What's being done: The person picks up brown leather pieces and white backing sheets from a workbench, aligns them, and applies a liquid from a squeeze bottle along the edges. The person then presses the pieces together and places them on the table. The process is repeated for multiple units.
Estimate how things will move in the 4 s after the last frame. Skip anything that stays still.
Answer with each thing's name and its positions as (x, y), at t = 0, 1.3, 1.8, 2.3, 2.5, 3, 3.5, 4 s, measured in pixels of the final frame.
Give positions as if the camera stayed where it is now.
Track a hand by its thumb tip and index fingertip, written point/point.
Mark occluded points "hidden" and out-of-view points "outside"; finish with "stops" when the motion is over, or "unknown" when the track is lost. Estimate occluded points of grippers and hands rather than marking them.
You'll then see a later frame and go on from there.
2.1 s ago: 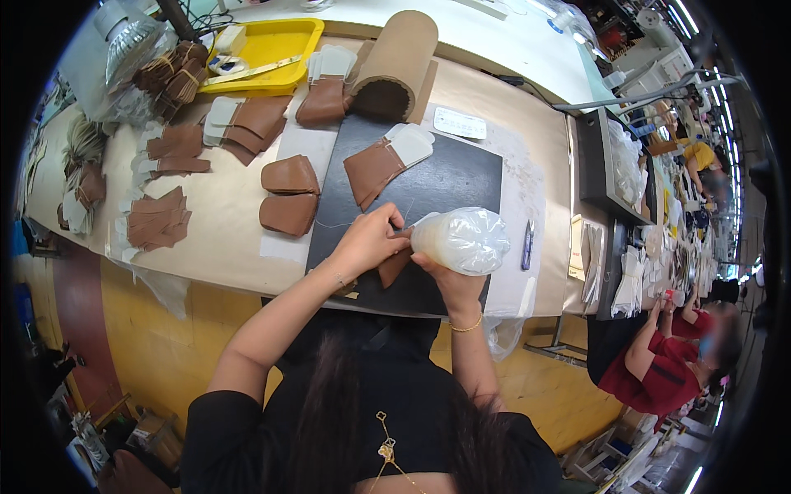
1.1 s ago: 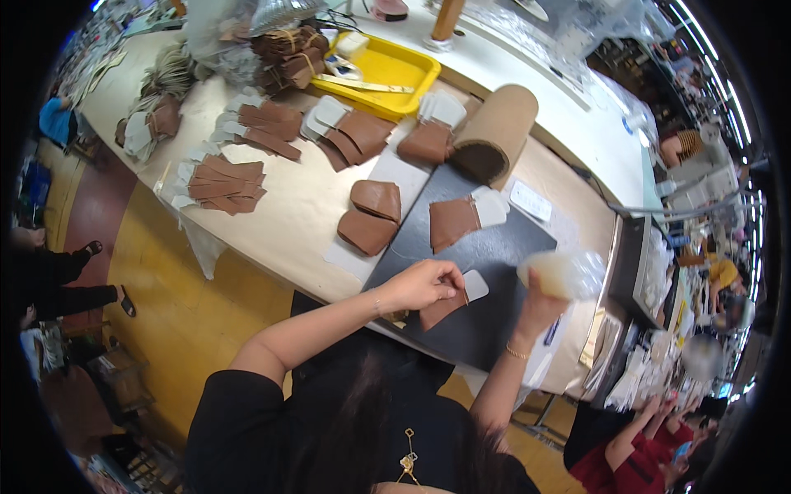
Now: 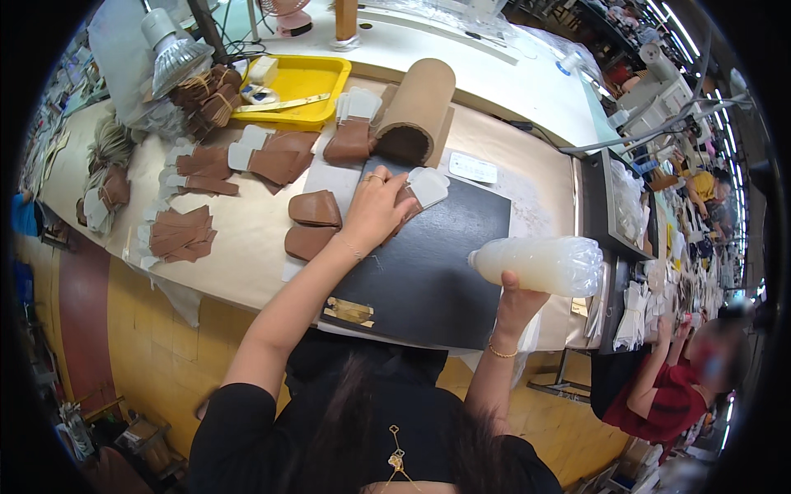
translucent plastic glue bottle: (539, 266) (494, 242) (482, 241) (531, 242) (538, 252) (543, 265) (510, 270) (521, 270)
brown leather piece with white tab: (410, 196) (414, 283) (413, 285) (380, 276) (319, 161) (271, 152) stops
brown leather piece with white tab: hidden (408, 203) (408, 203) (408, 203) (408, 203) (408, 203) (413, 201) (420, 281)
left hand: (404, 200)/(399, 174) (413, 280)/(403, 251) (417, 277)/(401, 248) (388, 264)/(389, 252) (319, 184)/(317, 160) (315, 164)/(302, 151) (407, 207)/(406, 200) (417, 279)/(414, 256)
right hand: (505, 268)/(538, 247) (445, 259)/(462, 249) (428, 257)/(448, 239) (498, 242)/(524, 226) (510, 251)/(534, 234) (518, 270)/(542, 246) (465, 286)/(493, 261) (476, 276)/(499, 259)

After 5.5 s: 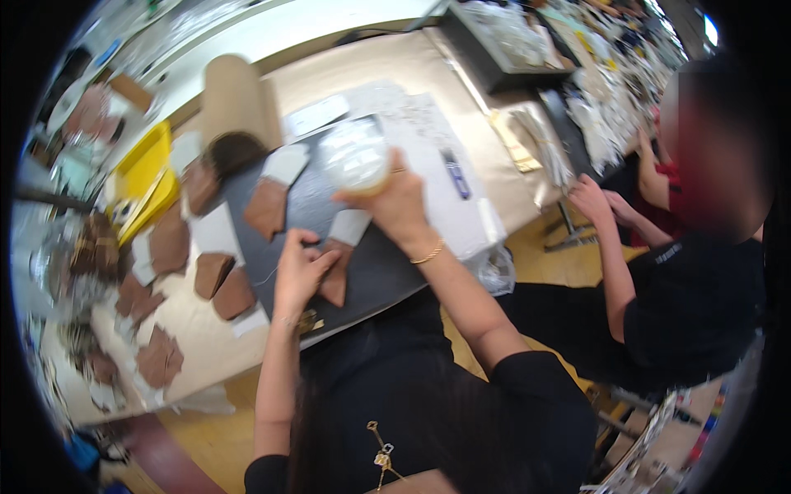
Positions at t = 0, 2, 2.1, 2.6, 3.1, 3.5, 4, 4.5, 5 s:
translucent plastic glue bottle: (356, 161) (432, 179) (415, 183) (401, 187) (393, 188) (391, 187) (425, 176) (370, 230) (371, 225)
brown leather piece with white tab: (340, 253) (166, 243) (160, 249) stops
brown leather piece with white tab: (274, 189) (274, 189) (274, 189) (282, 185) (280, 186) (277, 177) (330, 247) (337, 280) (343, 277)
left hand: (335, 252)/(314, 242) (173, 237)/(150, 237) (228, 217)/(210, 203) (268, 193)/(261, 184) (267, 195)/(260, 189) (254, 191)/(246, 189) (320, 236)/(317, 226) (342, 245)/(326, 233) (343, 245)/(326, 234)
right hand: (332, 204)/(369, 154) (383, 218)/(403, 182) (367, 226)/(385, 189) (362, 243)/(398, 171) (358, 249)/(397, 173) (359, 248)/(399, 177) (382, 224)/(418, 163) (342, 271)/(362, 209) (342, 253)/(361, 199)

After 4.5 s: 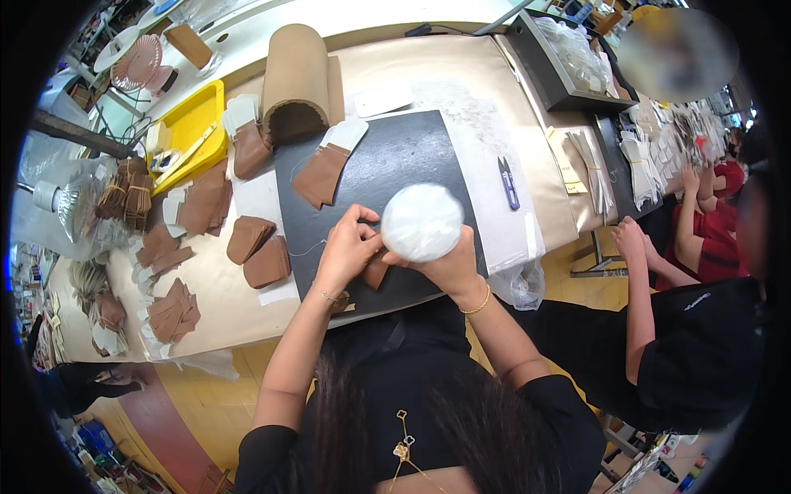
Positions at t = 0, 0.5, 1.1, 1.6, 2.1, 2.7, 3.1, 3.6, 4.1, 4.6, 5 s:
translucent plastic glue bottle: (421, 224) (423, 218) (472, 153) (492, 165) (482, 172) (505, 188) (513, 189) (418, 234) (412, 229) (440, 175) (483, 180)
brown leather piece with white tab: (377, 267) (383, 264) (391, 241) (188, 192) (195, 207) stops
brown leather piece with white tab: (329, 163) (329, 163) (329, 163) (329, 163) (329, 163) (339, 152) (365, 206) (372, 269) (375, 269) (384, 251) (224, 195)
left hand: (387, 233)/(373, 218) (388, 234)/(372, 219) (386, 232)/(376, 224) (202, 200)/(179, 192) (316, 181)/(306, 174) (344, 163)/(334, 160) (364, 202)/(360, 200) (377, 238)/(375, 243) (378, 238)/(374, 246) (375, 237)/(374, 241) (218, 204)/(211, 199)
right hand: (386, 258)/(417, 201) (388, 241)/(418, 191) (430, 176)/(454, 160) (456, 181)/(485, 145) (440, 199)/(472, 161) (458, 217)/(490, 175) (475, 212)/(502, 171) (381, 270)/(401, 221) (378, 249)/(396, 215) (399, 214)/(421, 187) (443, 197)/(478, 162)

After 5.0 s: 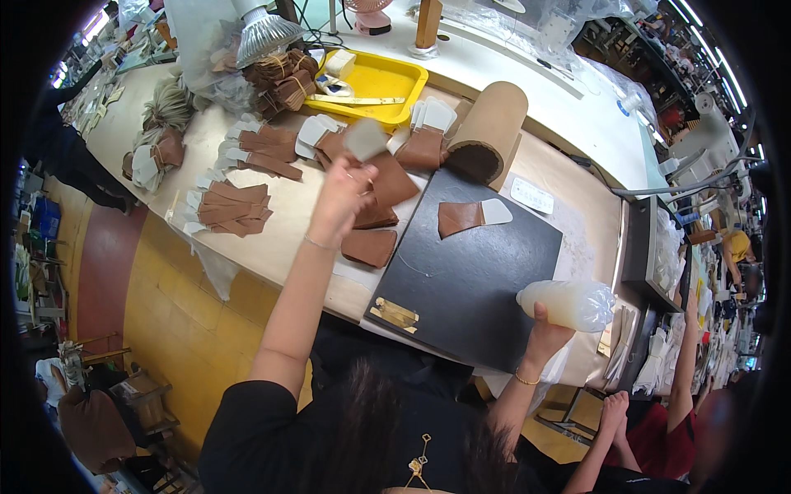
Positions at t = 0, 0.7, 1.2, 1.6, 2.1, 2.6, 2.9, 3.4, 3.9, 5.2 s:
translucent plastic glue bottle: (566, 304) (571, 313) (555, 313) (531, 288) (515, 275) (553, 282) (543, 258) (552, 246) (584, 303) (584, 320)
brown leather piece with white tab: (381, 164) (340, 143) (330, 144) stops
brown leather piece with white tab: (472, 216) (472, 216) (476, 269) (473, 275) (463, 280) (471, 280) (471, 282) (473, 280) (467, 265) hidden
left hand: (371, 166)/(365, 156) (355, 148)/(327, 133) (469, 277)/(472, 263) (464, 298)/(471, 285) (460, 302)/(469, 287) (461, 301)/(471, 288) (462, 301)/(472, 287) (465, 294)/(469, 279) (463, 260)/(459, 252) (418, 140)/(404, 122)
right hand: (537, 298)/(568, 289) (538, 310)/(565, 294) (518, 315)/(547, 298) (487, 294)/(513, 278) (478, 284)/(508, 267) (507, 283)/(527, 271) (504, 260)/(524, 255) (513, 248)/(538, 243) (559, 298)/(580, 287) (559, 323)/(583, 303)

